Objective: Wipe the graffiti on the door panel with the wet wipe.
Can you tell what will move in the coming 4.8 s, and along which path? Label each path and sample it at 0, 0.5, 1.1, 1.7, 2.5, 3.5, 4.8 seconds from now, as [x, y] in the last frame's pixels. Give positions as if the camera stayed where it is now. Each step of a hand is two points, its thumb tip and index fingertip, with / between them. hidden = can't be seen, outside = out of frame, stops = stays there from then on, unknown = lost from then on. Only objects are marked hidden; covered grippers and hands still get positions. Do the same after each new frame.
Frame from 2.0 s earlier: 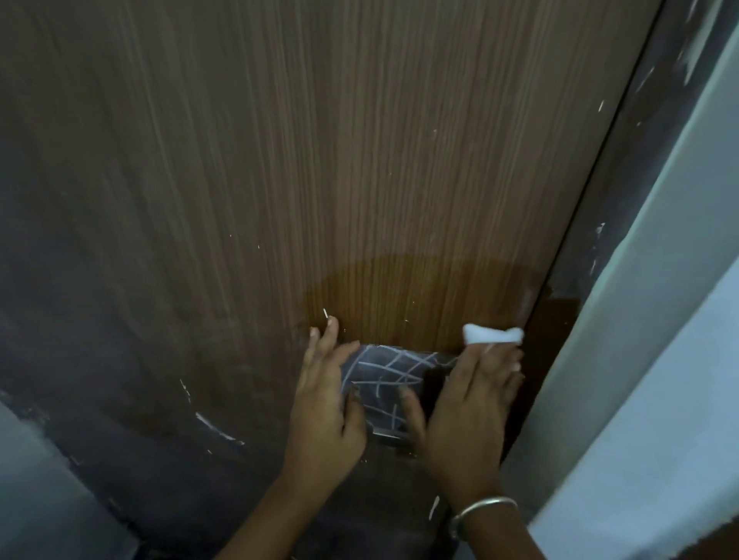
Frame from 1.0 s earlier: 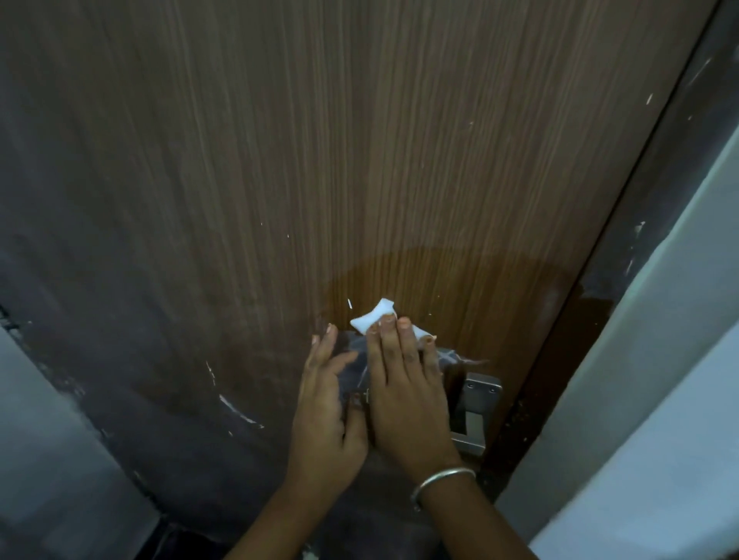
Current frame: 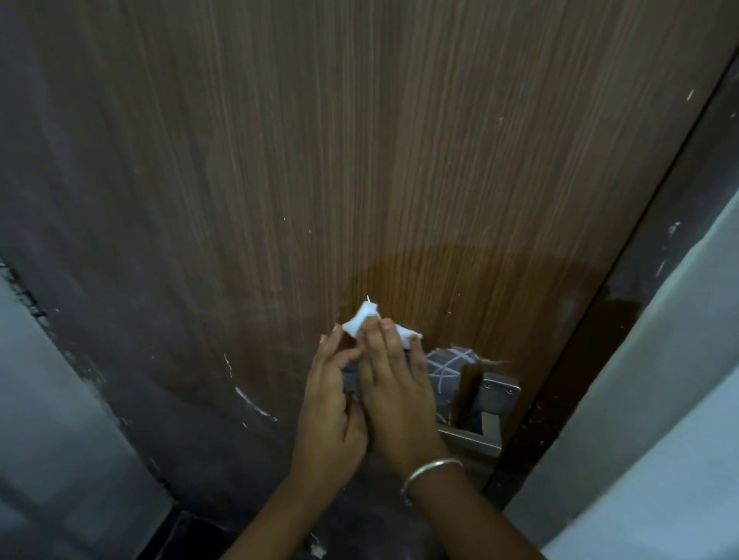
white wet wipe: [372, 320] [478, 342] [495, 352] [503, 340] [458, 363] [370, 352] [431, 369]
left hand: [354, 394]/[365, 345] [353, 391]/[361, 343] [363, 393]/[371, 345] [366, 395]/[376, 347] [369, 400]/[376, 352] [339, 408]/[347, 367] [444, 392]/[444, 365]
right hand: [355, 403]/[364, 330] [420, 400]/[471, 354] [429, 400]/[487, 371] [440, 387]/[493, 347] [465, 385]/[467, 378] [373, 378]/[376, 363] [448, 397]/[446, 387]

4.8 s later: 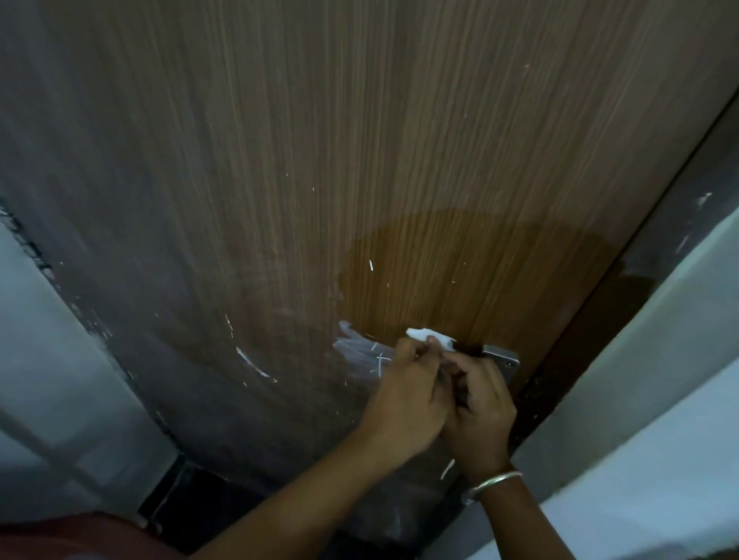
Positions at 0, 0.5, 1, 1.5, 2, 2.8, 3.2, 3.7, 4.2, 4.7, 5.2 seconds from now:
white wet wipe: [431, 338] [460, 346] [389, 338] [347, 326] [373, 352] [387, 352] [395, 352] [406, 353] [338, 344] [371, 367] [434, 377]
left hand: [442, 360]/[444, 335] [450, 362]/[448, 353] [383, 350]/[382, 354] [339, 330]/[344, 336] [368, 360]/[368, 365] [380, 354]/[379, 361] [450, 355]/[448, 358] [400, 346]/[394, 353] [332, 349]/[336, 357] [362, 373]/[361, 379] [426, 377]/[425, 372]
right hand: [445, 366]/[444, 357] [472, 371]/[476, 355] [451, 377]/[446, 371] [442, 373]/[440, 366] [433, 376]/[434, 365] [443, 372]/[440, 369] [457, 378]/[450, 374] [467, 382]/[470, 370] [454, 376]/[460, 367] [460, 367]/[462, 364] [465, 369]/[464, 367]

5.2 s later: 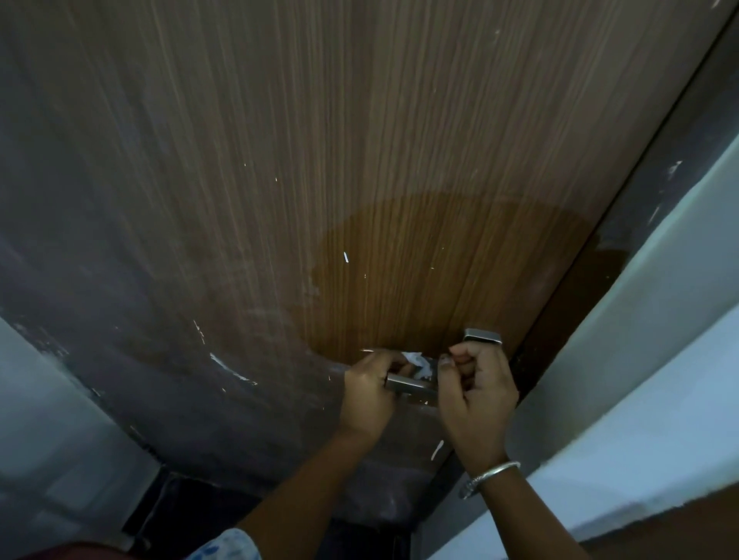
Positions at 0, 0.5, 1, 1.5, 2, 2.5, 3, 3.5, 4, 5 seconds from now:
white wet wipe: [418, 365] [422, 362] [408, 353] [326, 344] [311, 345] [343, 361] [392, 371] [397, 370] [341, 359] [303, 249]
left hand: [410, 365]/[409, 361] [428, 408]/[434, 409] [430, 407]/[425, 377] [346, 406]/[331, 347] [357, 402]/[319, 350] [383, 430]/[351, 375] [410, 457]/[405, 398] [391, 453]/[399, 396] [379, 431]/[350, 372] [339, 305]/[307, 250]
right hand: [449, 355]/[448, 353] [447, 358]/[445, 355] [438, 359]/[441, 357] [439, 361]/[441, 358] [424, 383]/[430, 362] [414, 402]/[431, 362] [409, 401]/[429, 360] stops

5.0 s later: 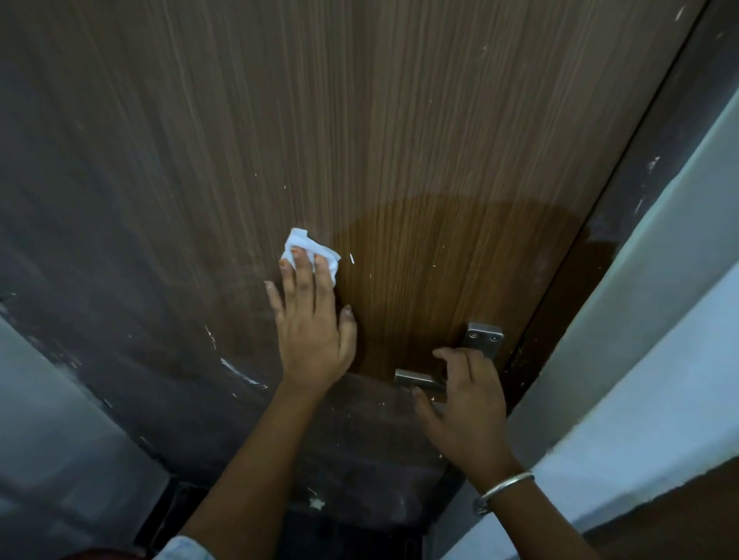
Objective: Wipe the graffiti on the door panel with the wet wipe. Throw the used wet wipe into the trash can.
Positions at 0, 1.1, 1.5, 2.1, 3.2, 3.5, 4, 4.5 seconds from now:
white wet wipe: [311, 253] [508, 193] [627, 208] [535, 308] [404, 357] [441, 371] [463, 409] [497, 412]
left hand: [346, 305]/[314, 253] [496, 280]/[514, 200] [587, 284]/[624, 217] [484, 334]/[530, 315] [408, 372]/[411, 353] [440, 378]/[444, 377] [459, 416]/[469, 405] [490, 420]/[502, 400]

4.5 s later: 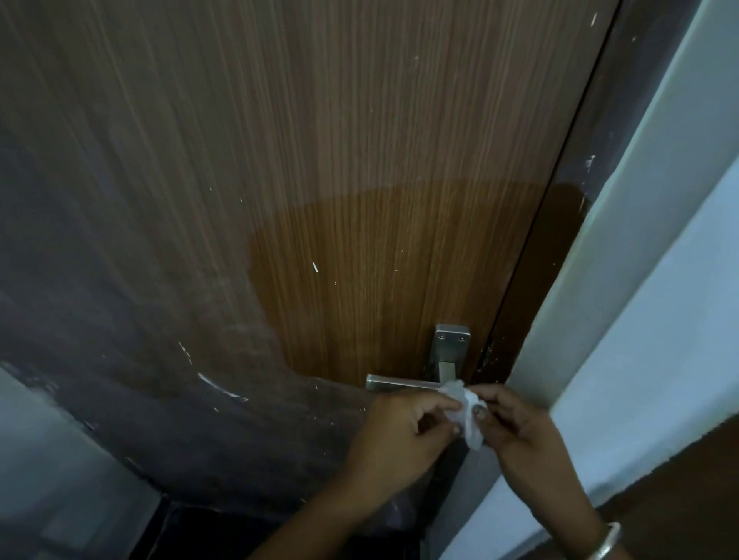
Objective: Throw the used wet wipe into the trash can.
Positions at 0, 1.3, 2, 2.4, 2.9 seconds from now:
white wet wipe: [465, 412] [414, 397] [445, 412] [517, 522] outside
left hand: [458, 420]/[469, 400] [409, 398]/[409, 394] [439, 427]/[442, 380] [520, 543]/[524, 487] outside
right hand: [470, 406]/[457, 399] [426, 403]/[419, 394] [445, 420]/[457, 414] [506, 535]/[509, 511] outside

